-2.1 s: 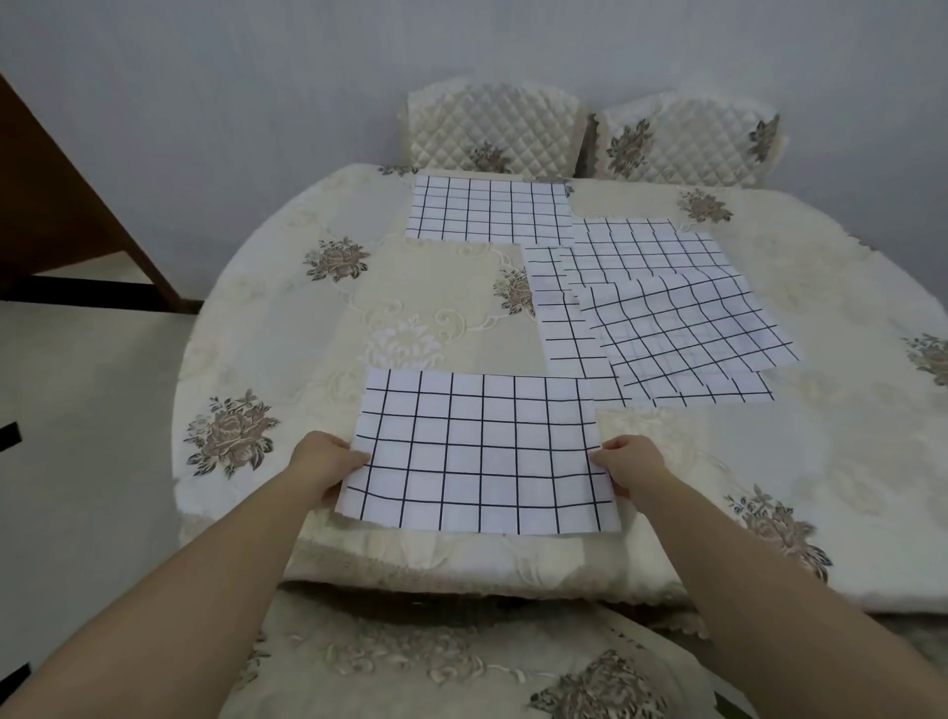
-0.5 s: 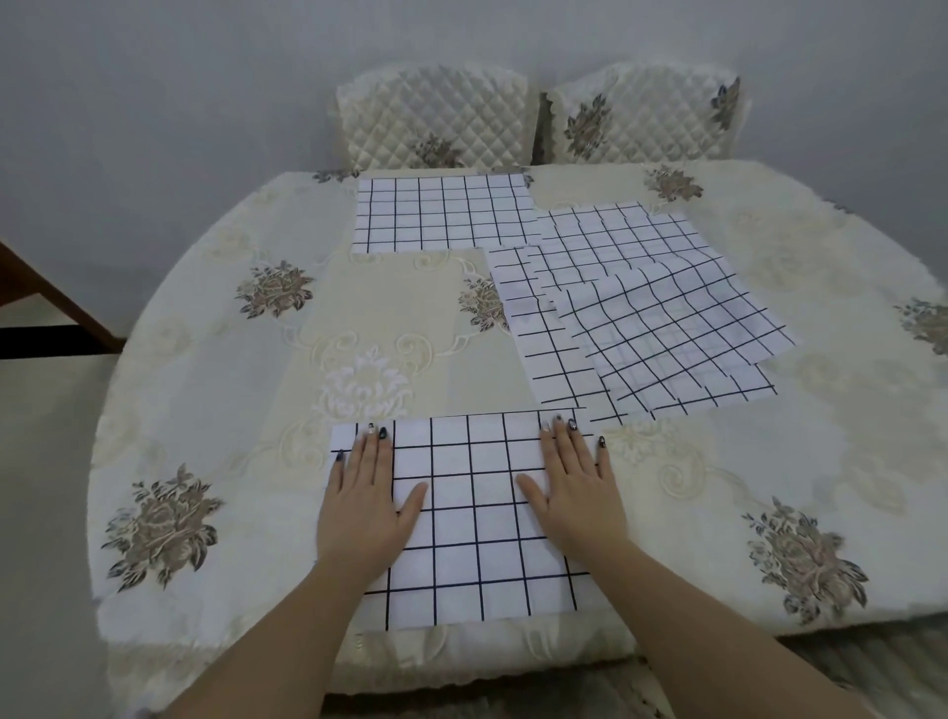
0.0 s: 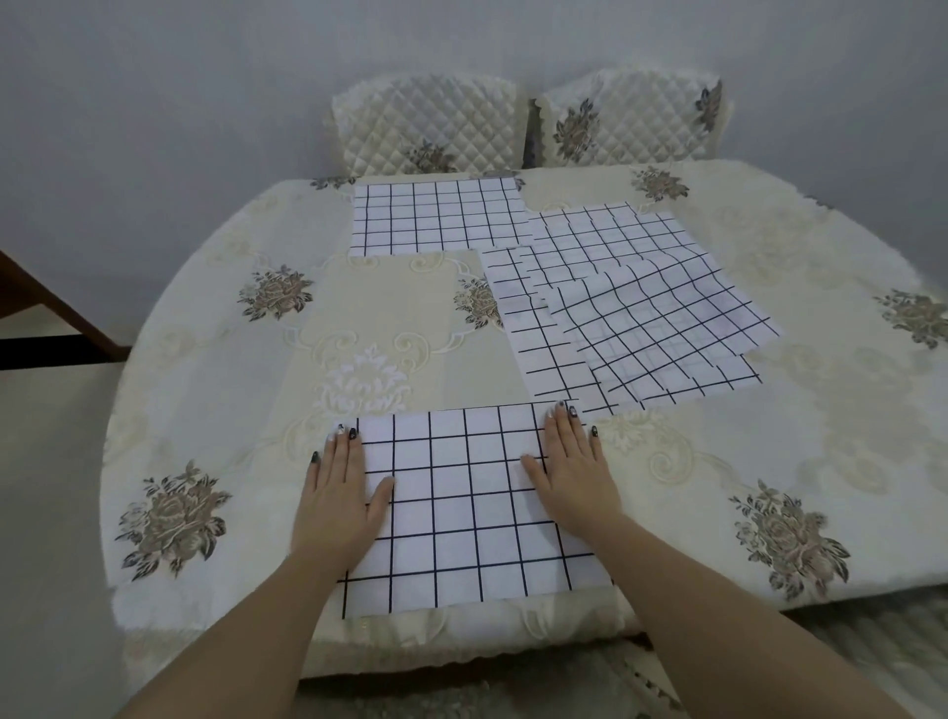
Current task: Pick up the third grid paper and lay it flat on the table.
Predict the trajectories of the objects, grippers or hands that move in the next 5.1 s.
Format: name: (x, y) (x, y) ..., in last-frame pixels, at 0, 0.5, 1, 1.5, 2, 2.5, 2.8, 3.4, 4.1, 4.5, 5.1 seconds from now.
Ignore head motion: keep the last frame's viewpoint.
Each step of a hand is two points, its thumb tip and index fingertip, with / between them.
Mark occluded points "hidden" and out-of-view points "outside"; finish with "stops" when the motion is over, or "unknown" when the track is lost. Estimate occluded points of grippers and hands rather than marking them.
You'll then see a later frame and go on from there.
left hand: (384, 477)/(348, 430) (464, 411)/(472, 412) (772, 484)/(787, 495) outside outside outside outside outside outside outside (938, 365)/(919, 359)
right hand: (530, 454)/(553, 407) (593, 427)/(583, 421) outside outside outside outside outside outside outside outside (943, 307)/(941, 312)

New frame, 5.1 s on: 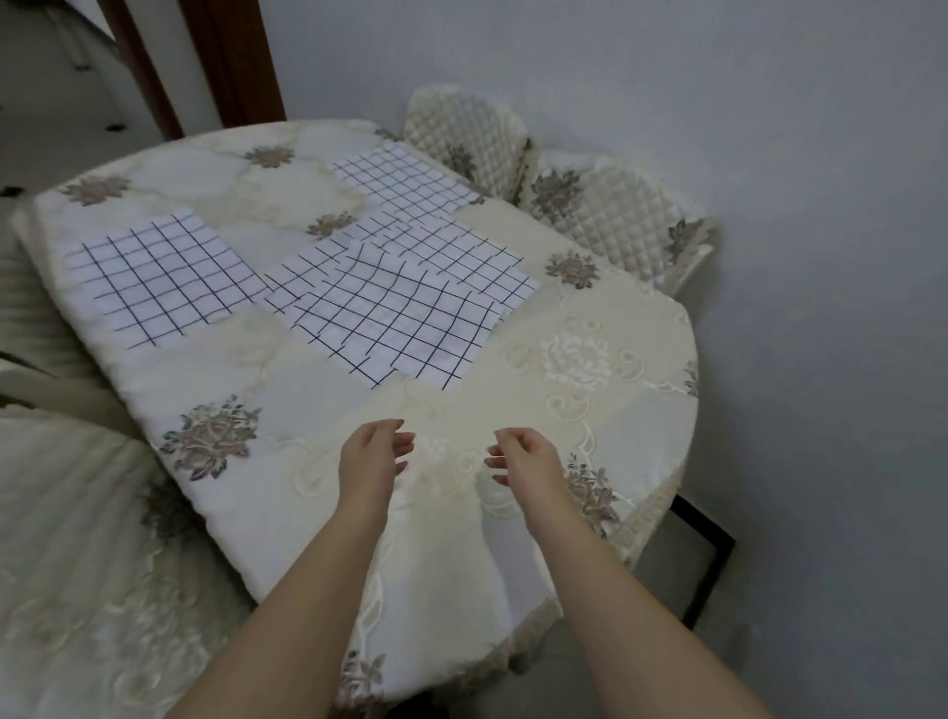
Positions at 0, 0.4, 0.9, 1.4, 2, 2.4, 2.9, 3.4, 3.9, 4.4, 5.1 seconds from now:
white grid paper: (397, 311) (397, 311) (397, 311) (391, 321) (395, 306) (413, 281) (401, 248) (381, 213) (368, 293) (364, 336) (377, 381)
left hand: (393, 428)/(404, 425) (361, 399)/(364, 395) (429, 391)/(406, 355) (421, 366)/(432, 366) (370, 328)/(368, 339) (292, 323)/(296, 328) (214, 213)/(216, 213) (81, 4)/outside (139, 120)/(137, 114) (155, 222)/(188, 248) (254, 392)/(259, 402)
right hand: (500, 435)/(494, 437) (440, 397)/(445, 387) (430, 387)/(438, 353) (441, 358)/(433, 362) (463, 289)/(432, 279) (483, 204)/(479, 206) (510, 147)/(509, 135) (511, 36)/(512, 23) (476, 115)/(481, 130) (469, 197)/(455, 237) (471, 378)/(477, 370)

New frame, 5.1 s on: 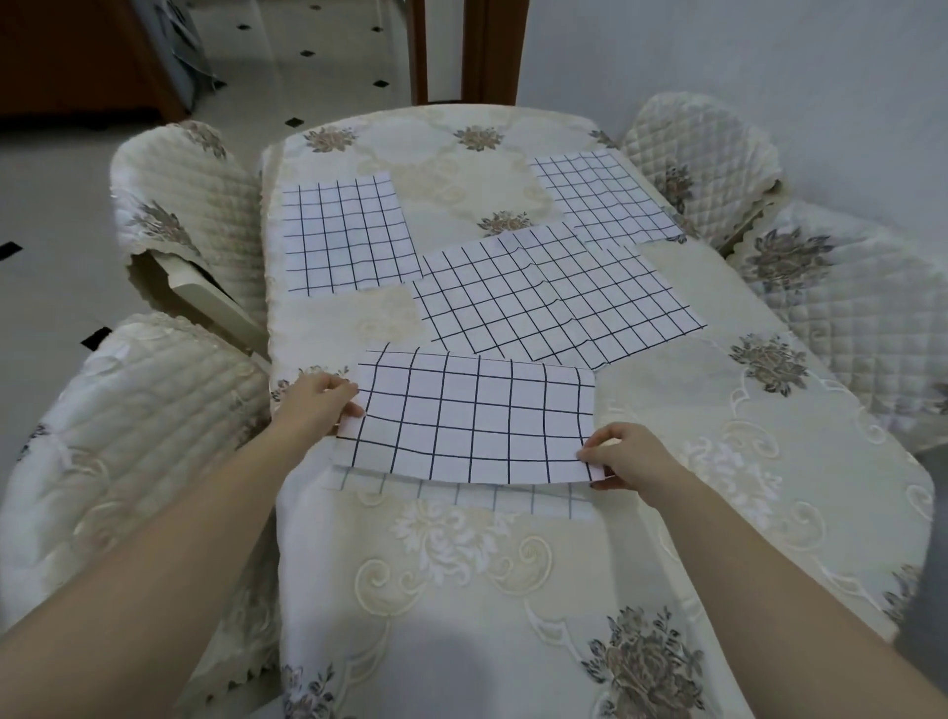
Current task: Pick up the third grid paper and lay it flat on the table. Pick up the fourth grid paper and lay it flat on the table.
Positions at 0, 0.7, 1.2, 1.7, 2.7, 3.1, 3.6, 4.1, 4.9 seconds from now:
white grid paper: (476, 415) (474, 432) (462, 432) (451, 434) (402, 452) (408, 454) (401, 450) stops
left hand: (354, 384)/(356, 394) (377, 419)/(370, 399) (364, 437)/(329, 412) (343, 413)/(344, 416) (330, 450)/(334, 445) (337, 455)/(329, 459) (318, 420)/(295, 414) (385, 408)/(364, 383) (403, 528)/(397, 498)
right hand: (577, 460)/(589, 453) (558, 429)/(559, 430) (477, 370)/(479, 344) (469, 364)/(477, 361) (466, 422)/(482, 421) (472, 423)/(485, 426) (473, 392)/(483, 395) (402, 394)/(414, 359) (416, 524)/(427, 480)

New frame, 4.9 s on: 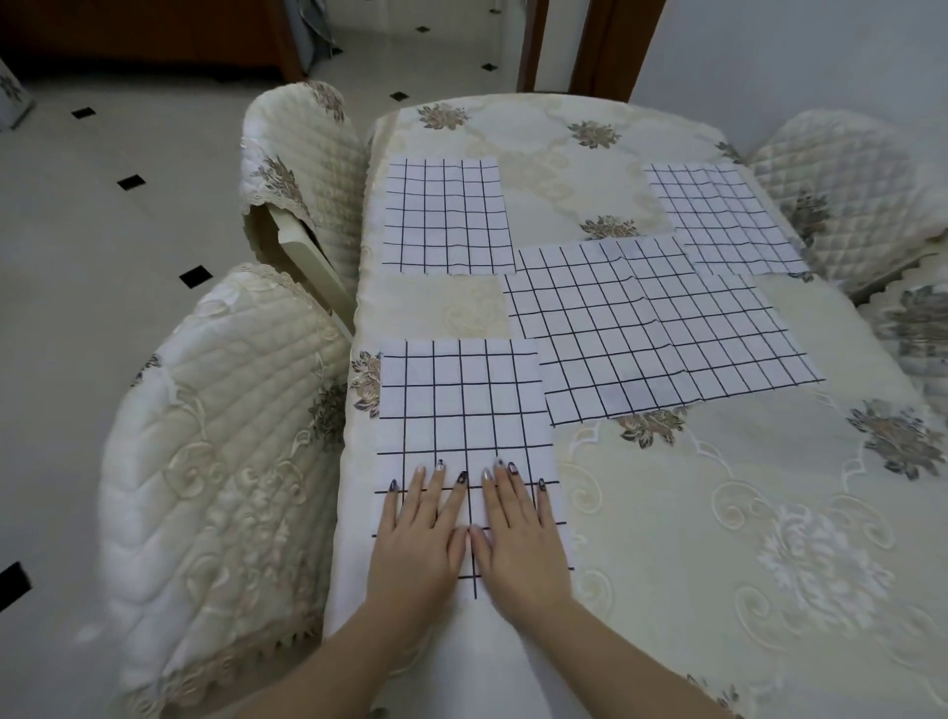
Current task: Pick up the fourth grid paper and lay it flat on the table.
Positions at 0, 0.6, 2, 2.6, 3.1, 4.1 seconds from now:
white grid paper: (652, 323) (652, 323) (677, 330) (738, 315) (840, 313) outside
left hand: (460, 526)/(457, 493) (534, 466)/(530, 420) (630, 405)/(642, 389) (727, 334)/(715, 346) (715, 275)/(707, 287) outside
right hand: (474, 526)/(490, 483) (578, 463)/(594, 417) (688, 387)/(675, 385) (814, 345)/(797, 326) outside outside

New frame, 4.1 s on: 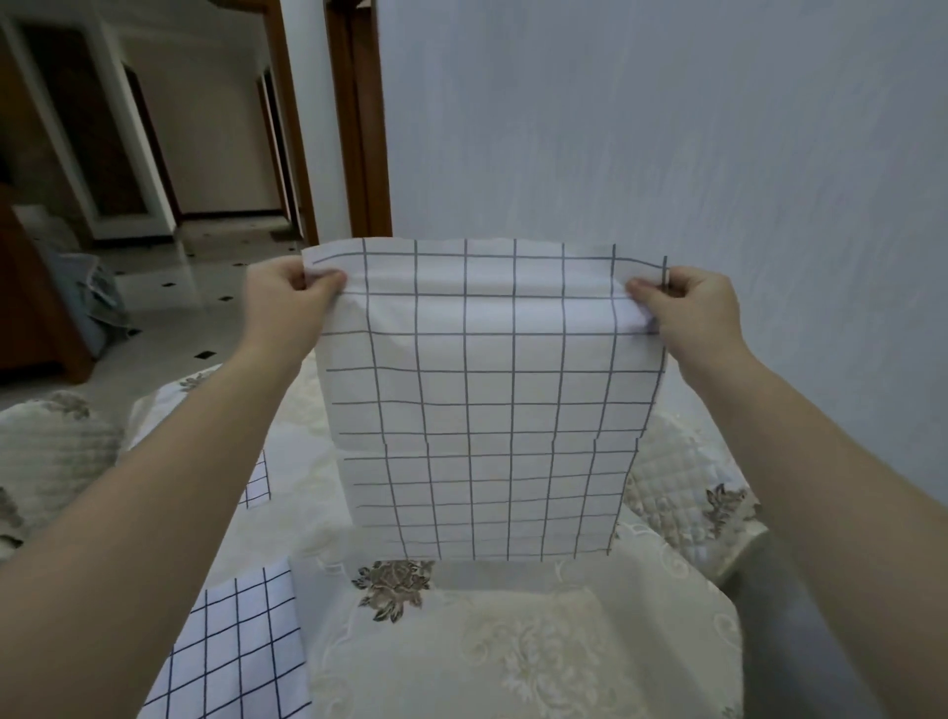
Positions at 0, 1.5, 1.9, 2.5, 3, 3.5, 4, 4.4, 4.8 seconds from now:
white grid paper: (489, 408) (473, 552) (476, 582) (475, 603) stops
left hand: (344, 269)/(341, 259) (335, 512)/(364, 528) (353, 609)/(366, 612) (344, 614)/(339, 637) (460, 554)/(462, 531) (446, 556)/(427, 524) (447, 592)/(435, 565) (434, 622)/(411, 583) (348, 593)/(341, 595)
right hand: (626, 280)/(626, 282) (583, 512)/(579, 516) (579, 604)/(577, 600) (574, 613)/(593, 615) (475, 555)/(471, 528) (491, 553)/(508, 523) (469, 598)/(478, 560) (505, 621)/(522, 579) (597, 561)/(591, 589)

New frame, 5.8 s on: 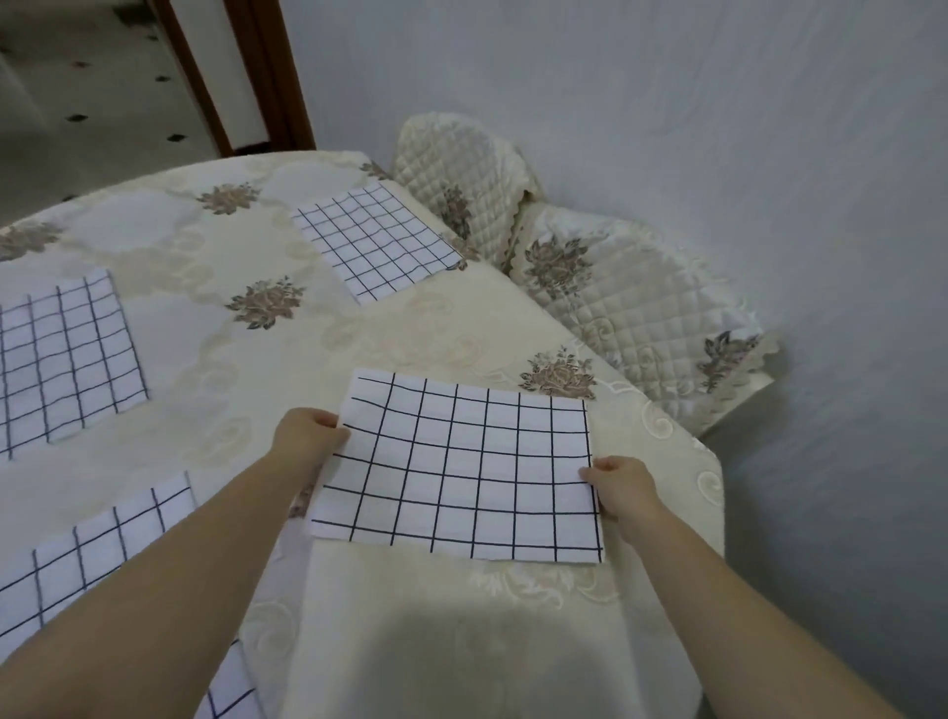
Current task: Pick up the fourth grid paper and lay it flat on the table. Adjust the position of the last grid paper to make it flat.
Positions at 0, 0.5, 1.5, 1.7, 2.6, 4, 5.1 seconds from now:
white grid paper: (89, 571) (89, 571) (89, 571) (89, 571) (89, 571) (89, 571) (92, 708)
white grid paper: (462, 464) (525, 416) (530, 406) (532, 405) (531, 393) stops
left hand: (349, 434)/(347, 430) (453, 336)/(447, 332) (458, 314)/(460, 309) (460, 313)/(462, 305) (498, 360)/(471, 326) (111, 687)/(54, 677) outside
right hand: (580, 475)/(583, 474) (623, 470)/(624, 466) (602, 459)/(608, 468) (599, 457)/(609, 471) (537, 446)/(567, 432) (324, 612)/(346, 542) (236, 690)/(244, 698)

